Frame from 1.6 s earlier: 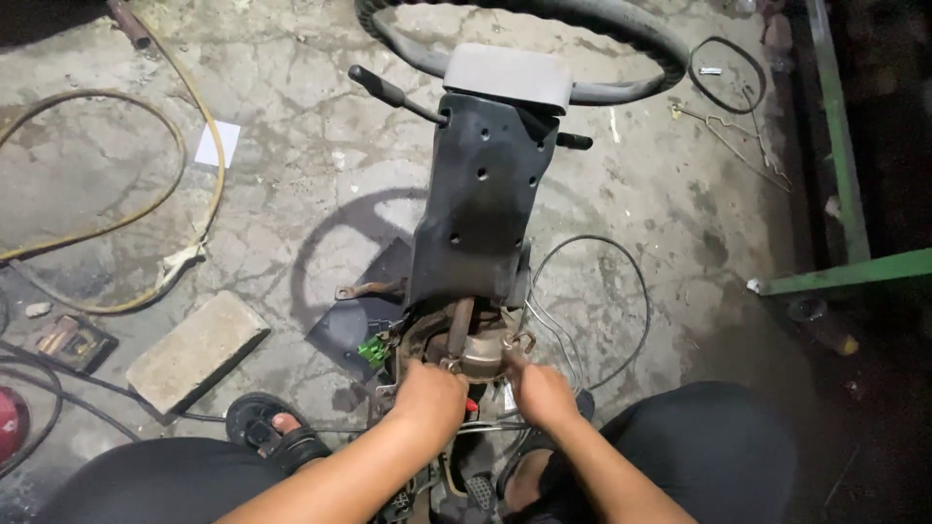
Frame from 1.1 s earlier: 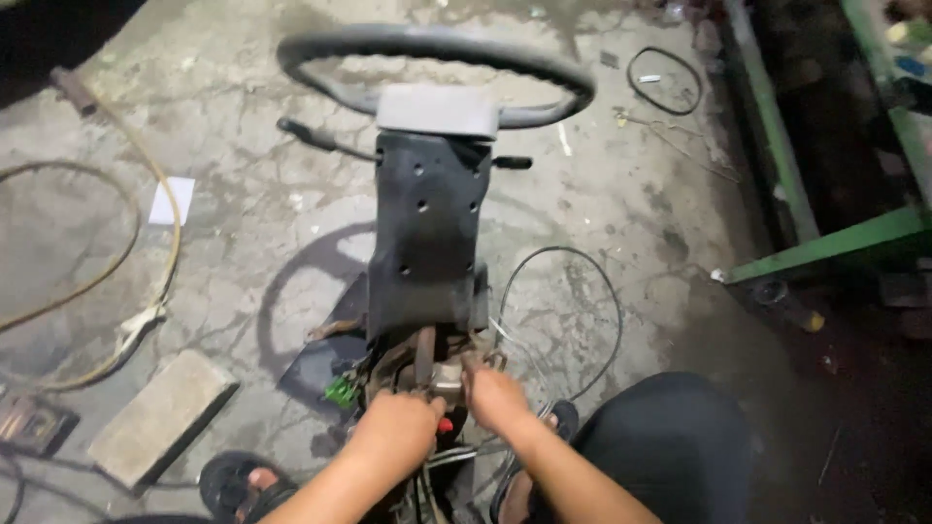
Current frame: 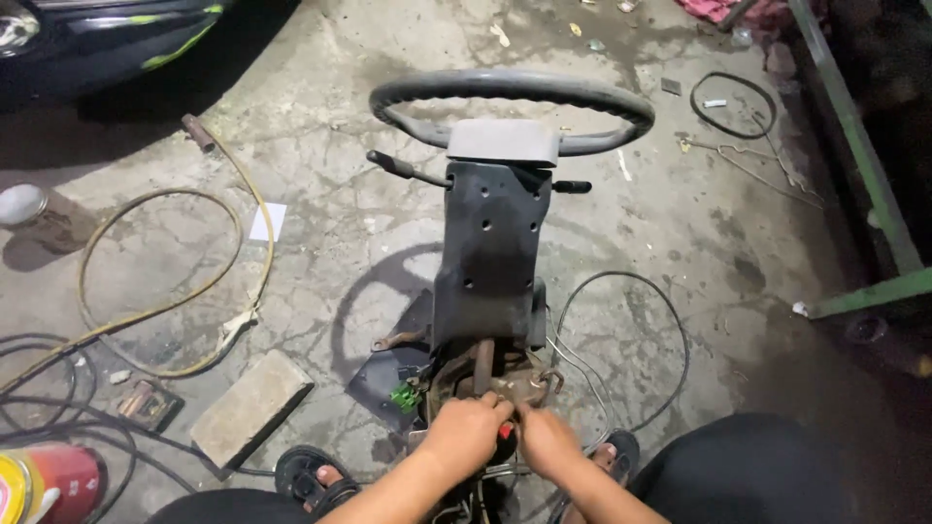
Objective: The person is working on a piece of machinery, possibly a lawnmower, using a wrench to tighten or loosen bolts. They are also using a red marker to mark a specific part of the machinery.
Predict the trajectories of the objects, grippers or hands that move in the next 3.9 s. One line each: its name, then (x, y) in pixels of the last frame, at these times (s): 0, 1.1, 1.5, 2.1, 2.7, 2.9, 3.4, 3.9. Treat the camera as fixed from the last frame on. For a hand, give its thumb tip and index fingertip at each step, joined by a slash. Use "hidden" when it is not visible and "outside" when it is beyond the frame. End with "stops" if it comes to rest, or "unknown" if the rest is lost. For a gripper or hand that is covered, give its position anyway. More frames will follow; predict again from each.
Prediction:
red marker: (505, 431) (500, 505) (485, 486) (455, 402) (468, 466) (469, 475) (468, 470) (472, 454)
left hand: (490, 428)/(500, 416) (489, 501)/(487, 483) (465, 482)/(469, 466) (463, 405)/(458, 391) (442, 469)/(453, 462) (443, 477)/(452, 469) (448, 472)/(448, 458) (458, 453)/(453, 446)
right hand: (519, 423)/(516, 417) (518, 397)/(509, 377) (513, 405)/(500, 382) (499, 422)/(494, 411) (491, 428)/(467, 405) (484, 419)/(464, 405) (475, 415)/(460, 404) (475, 415)/(465, 408)

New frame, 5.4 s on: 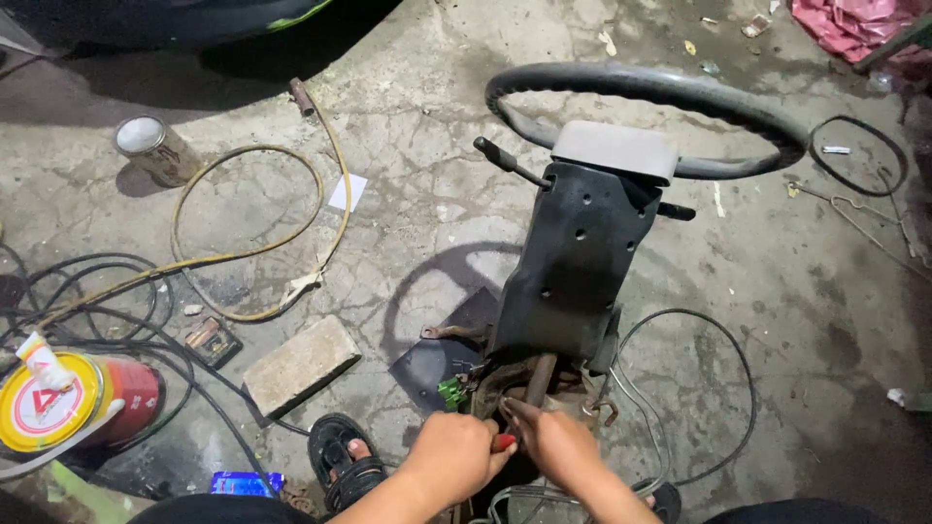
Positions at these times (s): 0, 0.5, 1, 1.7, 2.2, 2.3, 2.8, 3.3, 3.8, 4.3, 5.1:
red marker: (504, 441) (507, 448) (506, 450) (504, 456) (502, 461) (503, 459) (497, 465) (509, 499) (509, 513) (502, 507) (504, 505)
left hand: (512, 448)/(482, 448) (507, 446)/(499, 435) (501, 459)/(499, 438) (491, 461)/(499, 442) (489, 466)/(500, 447) (488, 467)/(501, 444) (480, 462)/(489, 452) (495, 491)/(502, 484) (492, 505)/(500, 491) (486, 507)/(495, 485) (486, 504)/(494, 484)
right hand: (513, 420)/(506, 402) (521, 422)/(510, 413) (515, 416)/(508, 399) (516, 419)/(506, 407) (518, 421)/(508, 409) (513, 419)/(503, 410) (524, 425)/(510, 415) (521, 431)/(505, 408) (528, 452)/(511, 440) (575, 427)/(570, 400) (574, 433)/(566, 391)

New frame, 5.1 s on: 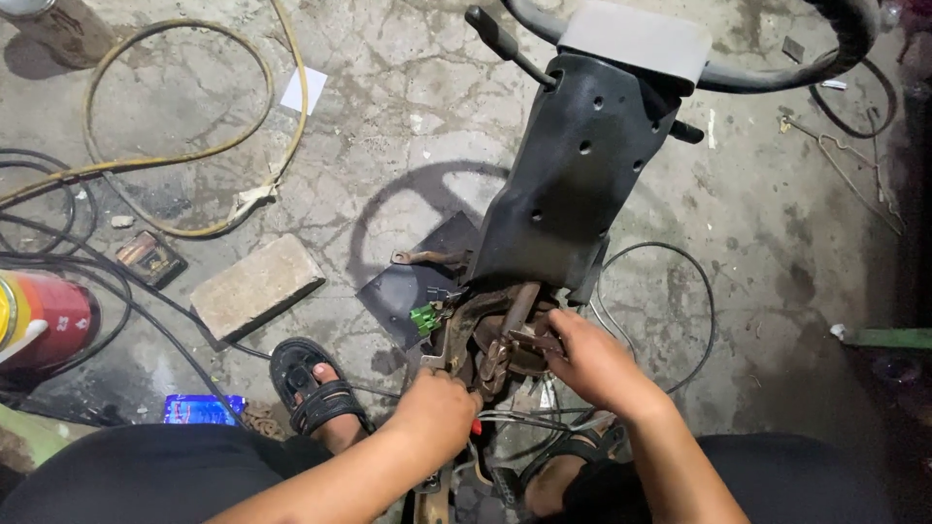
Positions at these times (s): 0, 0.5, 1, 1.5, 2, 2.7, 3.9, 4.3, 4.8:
red marker: (476, 426) (463, 352) (475, 326) (465, 320) (460, 318) (461, 313) (464, 317) (467, 330) (467, 325)
folded brown sandpaper: (536, 339) (512, 342) (520, 336) (520, 340) (520, 341) (509, 336) (507, 331) (509, 345) (511, 331)
left hand: (458, 426)/(467, 406) (462, 351)/(461, 336) (500, 358)/(504, 318) (500, 349)/(503, 312) (503, 344)/(498, 312) (501, 332)/(488, 316) (502, 344)/(489, 317) (496, 325)/(498, 310) (495, 333)/(493, 303)
right hand: (551, 360)/(546, 319) (527, 347)/(515, 344) (540, 331)/(522, 338) (526, 333)/(511, 350) (522, 335)/(506, 336) (515, 341)/(523, 331) (507, 339)/(522, 315) (503, 353)/(516, 320) (527, 312)/(531, 298)

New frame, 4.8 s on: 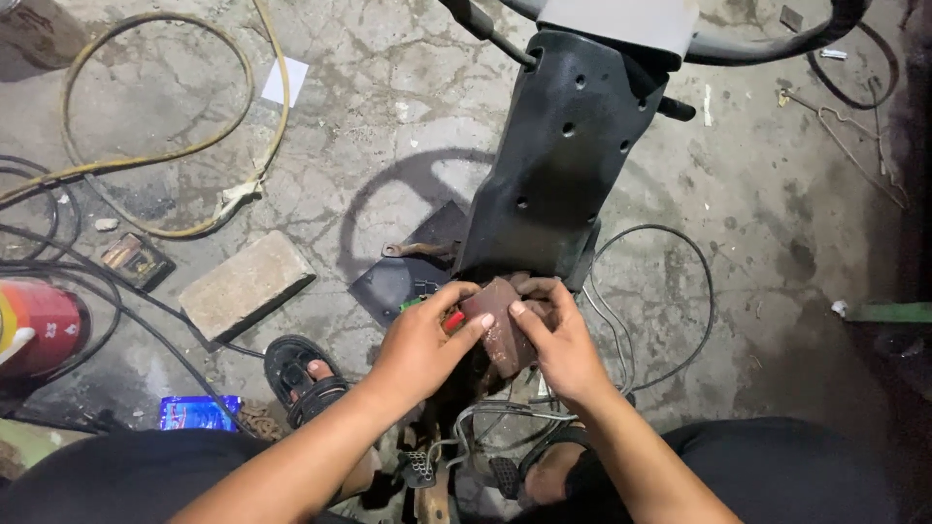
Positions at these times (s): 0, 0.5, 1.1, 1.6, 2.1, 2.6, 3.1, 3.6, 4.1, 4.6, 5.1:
red marker: (453, 320) (436, 308) (431, 304) (447, 315) (430, 308) (439, 316) (459, 336) (458, 334) (454, 330) (446, 330) (457, 335)
folded brown sandpaper: (499, 325) (487, 318) (486, 317) (476, 320) (513, 294) (496, 311) (497, 304) (497, 303) (504, 293) (506, 297) (513, 334)
left hand: (482, 328)/(479, 296) (490, 323)/(474, 295) (481, 321)/(468, 284) (477, 326)/(478, 299) (452, 294)/(465, 298) (467, 317)/(469, 318) (455, 342)/(455, 328) (469, 329)/(461, 326) (467, 332)/(461, 315) (463, 327)/(461, 310) (477, 333)/(470, 311)
right hand: (516, 305)/(520, 290) (483, 338)/(499, 299) (484, 339)/(489, 314) (485, 341)/(481, 325) (523, 315)/(512, 286) (512, 334)/(490, 310) (509, 335)/(498, 314) (511, 331)/(498, 307) (526, 327)/(505, 292) (515, 327)/(503, 309) (513, 331)/(511, 322)

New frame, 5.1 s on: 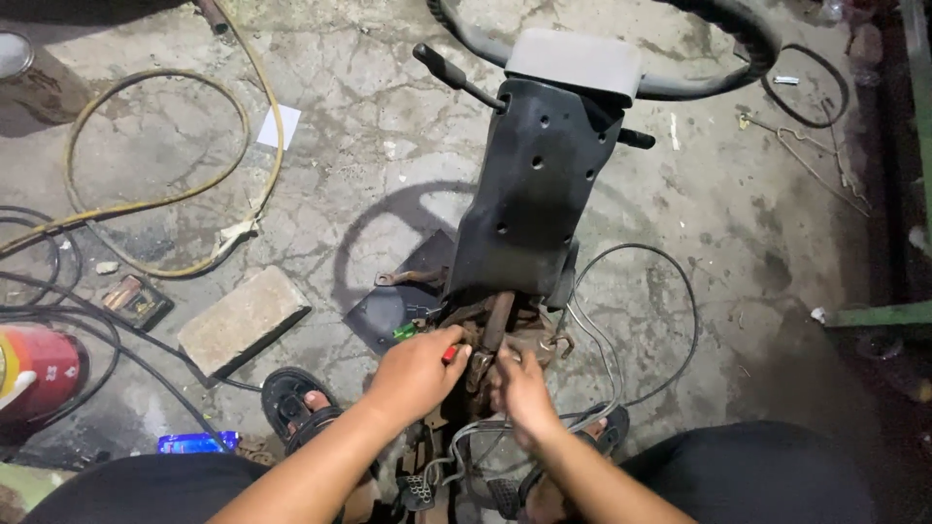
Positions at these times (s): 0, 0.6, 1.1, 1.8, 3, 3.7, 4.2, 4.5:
folded brown sandpaper: (504, 351) (505, 357) (501, 350) (476, 349) stops
left hand: (469, 351)/(461, 330) (474, 354)/(469, 332) (471, 355)/(463, 335) (461, 359)/(457, 335) (449, 365)/(447, 346) stops
right hand: (503, 348)/(502, 340) (498, 363)/(498, 357) (491, 363)/(492, 341) (501, 369)/(475, 344) (482, 360)/(469, 353) (486, 358)/(476, 354) (477, 363)/(470, 354) (475, 361)/(465, 351)

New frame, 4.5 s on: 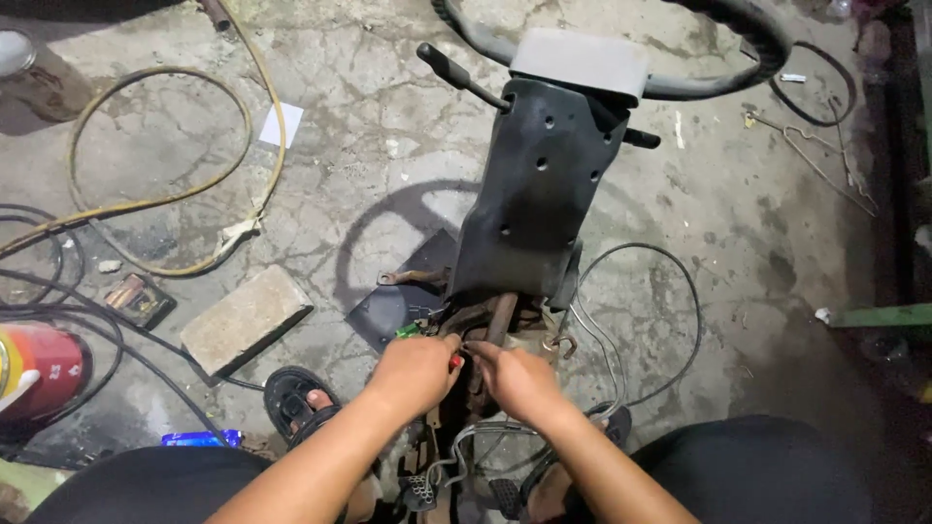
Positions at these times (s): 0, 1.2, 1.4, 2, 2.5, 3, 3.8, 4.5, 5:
folded brown sandpaper: (475, 351) (479, 359) (478, 358) (475, 360) (483, 359) (475, 353) (483, 359) (483, 357) (516, 348)
right hand: (478, 363)/(468, 352) (490, 367)/(477, 355) (486, 369)/(472, 358) (480, 373)/(464, 357) (492, 367)/(478, 358) (474, 368)/(469, 358) (489, 367)/(477, 357) (486, 366)/(479, 358) (521, 381)/(519, 367)

